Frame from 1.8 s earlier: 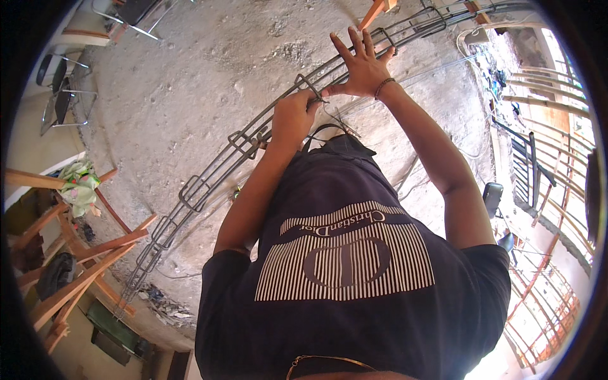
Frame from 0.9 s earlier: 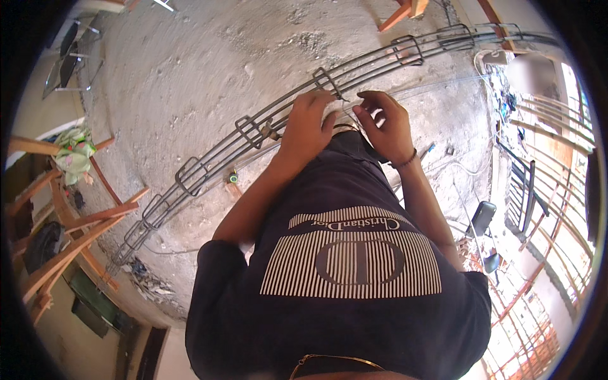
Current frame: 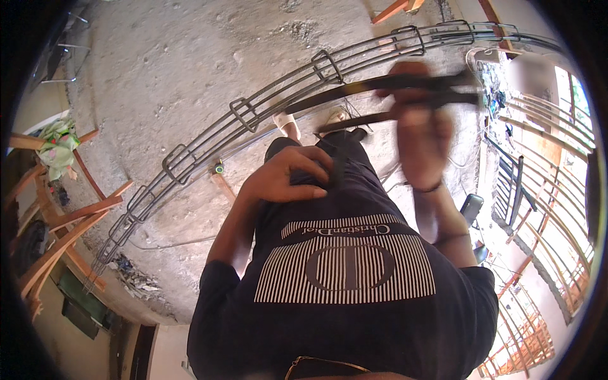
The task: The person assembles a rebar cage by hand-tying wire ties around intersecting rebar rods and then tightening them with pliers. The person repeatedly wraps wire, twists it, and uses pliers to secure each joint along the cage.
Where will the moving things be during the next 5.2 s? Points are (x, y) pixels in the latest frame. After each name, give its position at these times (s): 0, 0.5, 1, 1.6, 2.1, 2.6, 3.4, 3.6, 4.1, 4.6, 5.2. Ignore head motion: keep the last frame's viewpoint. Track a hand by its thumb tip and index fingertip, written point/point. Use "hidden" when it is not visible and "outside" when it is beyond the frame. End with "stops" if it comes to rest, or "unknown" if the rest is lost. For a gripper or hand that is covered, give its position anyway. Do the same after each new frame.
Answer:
black pincer pliers with yellow bands: (399, 95) (404, 86) (372, 84) (372, 87) (373, 92) (369, 93) (379, 100) (378, 104) (375, 121) (380, 107) (371, 118)
bundle of thin tie wire: (354, 112) (354, 112) (354, 112) (357, 111) (356, 112) (355, 114) (373, 85) (373, 82) (338, 112) (342, 111) (350, 103)
left hand: (322, 193)/(328, 182) (297, 149)/(287, 142) (344, 74)/(327, 76) (353, 59)/(351, 83) (351, 60)/(339, 84) (352, 61)/(345, 84) (354, 61)/(348, 87) (354, 62)/(351, 85) (359, 66)/(352, 85) (352, 66)/(346, 82) (348, 67)/(340, 83)
right hand: (393, 105)/(387, 87) (419, 113)/(399, 96) (405, 101)/(382, 91) (393, 101)/(382, 88) (385, 105)/(382, 94) (386, 112)/(383, 101) (388, 116)/(396, 90) (384, 121)/(393, 99) (387, 112)/(363, 132) (397, 127)/(401, 105) (381, 124)/(382, 145)

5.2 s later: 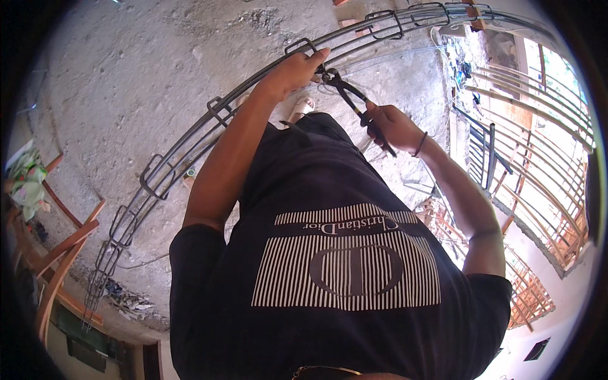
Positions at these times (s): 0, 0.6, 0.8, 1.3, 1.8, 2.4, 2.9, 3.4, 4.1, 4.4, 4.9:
black pincer pliers with yellow bands: (355, 103) (360, 96) (356, 93) (343, 116) (379, 98) (456, 72) (377, 32) (385, 40) stops
bundle of thin tie wire: (337, 89) (359, 71) (357, 71) (306, 94) (348, 79) (361, 38) (374, 53) (418, 63) (428, 67) (428, 68) (419, 57)
left hand: (328, 52)/(317, 69) (330, 50)/(321, 67) (329, 50)/(320, 68) (330, 57)/(312, 69) (355, 67)/(359, 75) (372, 40)/(365, 51) (391, 57)/(373, 52) (416, 75)/(402, 49) (424, 80)/(425, 55) (428, 86)/(418, 49) (395, 49)/(401, 50)
right hand: (366, 108)/(367, 129) (375, 123)/(385, 104) (369, 119)/(381, 108) (375, 136)/(358, 153) (396, 130)/(367, 125) (450, 72)/(444, 42) (371, 30)/(375, 22) (434, 75)/(430, 63) (454, 68)/(454, 61) (457, 66)/(460, 61) (448, 63)/(452, 64)

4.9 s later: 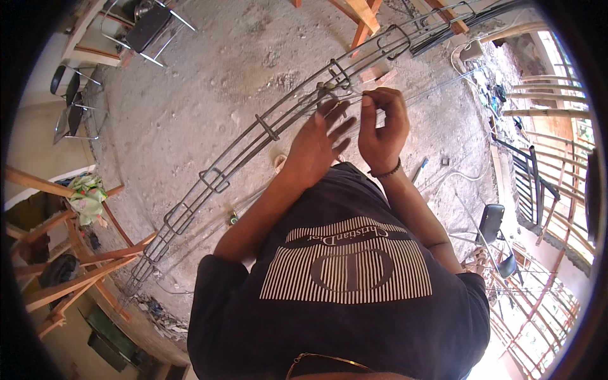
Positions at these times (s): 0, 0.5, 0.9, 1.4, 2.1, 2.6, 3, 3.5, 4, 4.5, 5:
black pincer pliers with yellow bands: (325, 93) (325, 93) (325, 93) (325, 93) (325, 93) (325, 93) (325, 93) (325, 93) (358, 90) (443, 142) (357, 138)
bundle of thin tie wire: (337, 104) (337, 110) (313, 106) (291, 109) (272, 119) (268, 122) (260, 123) (261, 119) (252, 122) (259, 107) (263, 91)
left hand: (311, 107)/(333, 102) (330, 110)/(330, 100) (313, 88)/(313, 85) (308, 105)/(303, 101) (291, 99)/(285, 102) (282, 105)/(273, 107) (272, 107)/(263, 109) (262, 103)/(266, 105) (247, 104)/(253, 106) (254, 87)/(262, 90) (271, 71)/(272, 70)
right hand: (364, 98)/(368, 96) (366, 104)/(368, 100) (356, 104)/(357, 96) (339, 121)/(336, 121) (334, 136)/(334, 122) (331, 122)/(336, 122) (317, 128)/(308, 139) (333, 110)/(346, 98) (361, 106)/(358, 84) (440, 174)/(440, 128) (377, 185)/(350, 141)

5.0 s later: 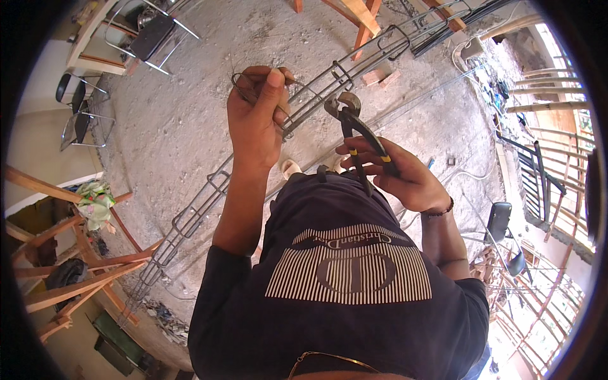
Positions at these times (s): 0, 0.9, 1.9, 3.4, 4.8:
black pincer pliers with yellow bands: (359, 136) (360, 135) (357, 157) (357, 139) (365, 115)
bundle of thin tie wire: (266, 93) (269, 90) (258, 95) (246, 92) (316, 104)
left hand: (273, 73)/(274, 73) (269, 70)/(276, 73) (275, 74)/(267, 77) (266, 78)/(256, 77) (315, 103)/(310, 106)
right hand: (380, 182)/(352, 140) (379, 177)/(361, 154) (380, 184)/(357, 165) (385, 161)/(355, 143) (407, 135)/(373, 119)

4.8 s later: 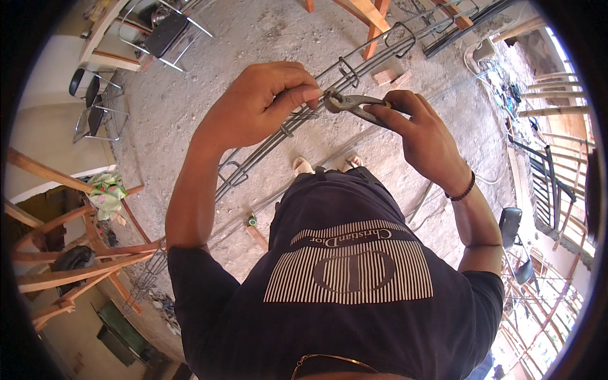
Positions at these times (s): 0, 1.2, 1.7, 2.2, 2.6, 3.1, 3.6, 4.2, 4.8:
black pincer pliers with yellow bands: (366, 107) (360, 118) (357, 127) (404, 125) (397, 123) (353, 86) (345, 89) stops
bundle of thin tie wire: (315, 95) (317, 77) (309, 61) (254, 102) (263, 158) (262, 174) (281, 167) (252, 147) hidden
left hand: (312, 93)/(308, 97) (304, 75)/(306, 73) (316, 71)/(313, 66) (242, 89)/(249, 94) (248, 140)/(261, 143) (247, 150)/(260, 152) (263, 145)/(276, 150) (240, 122)/(253, 136) (266, 109)/(269, 126)
right hand: (408, 128)/(372, 110) (380, 156)/(354, 134) (403, 161)/(365, 151) (393, 158)/(383, 138) (393, 138)/(389, 120) (352, 95)/(348, 82) (343, 103)/(348, 101) (273, 107)/(280, 58) (292, 117)/(299, 70)

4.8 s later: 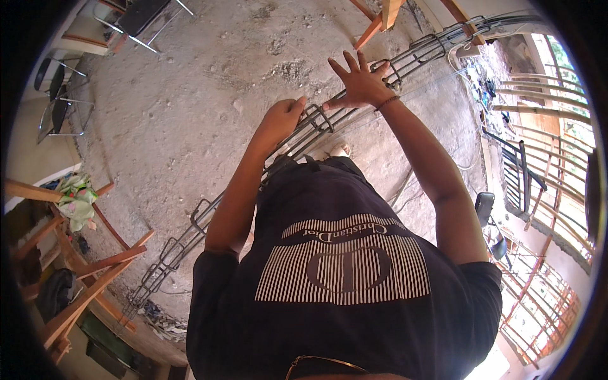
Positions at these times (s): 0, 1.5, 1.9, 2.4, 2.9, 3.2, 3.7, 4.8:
bundle of thin tie wire: hidden (356, 130) (364, 142) (369, 104) (367, 156) (361, 142) (359, 141) (352, 129)
left hand: (304, 100)/(300, 117) (321, 94)/(325, 93) (363, 129)/(368, 126) (317, 124)/(308, 102) (311, 118)/(312, 101) (315, 117)/(314, 103) (318, 121)/(315, 100) (319, 106)/(315, 102)
right hand: (326, 110)/(333, 60) (391, 175)/(388, 170) (372, 150)/(364, 140) (373, 110)/(371, 107) (350, 127)/(350, 127) (329, 112)/(330, 110) (331, 116)/(325, 115) (323, 116)/(325, 120)

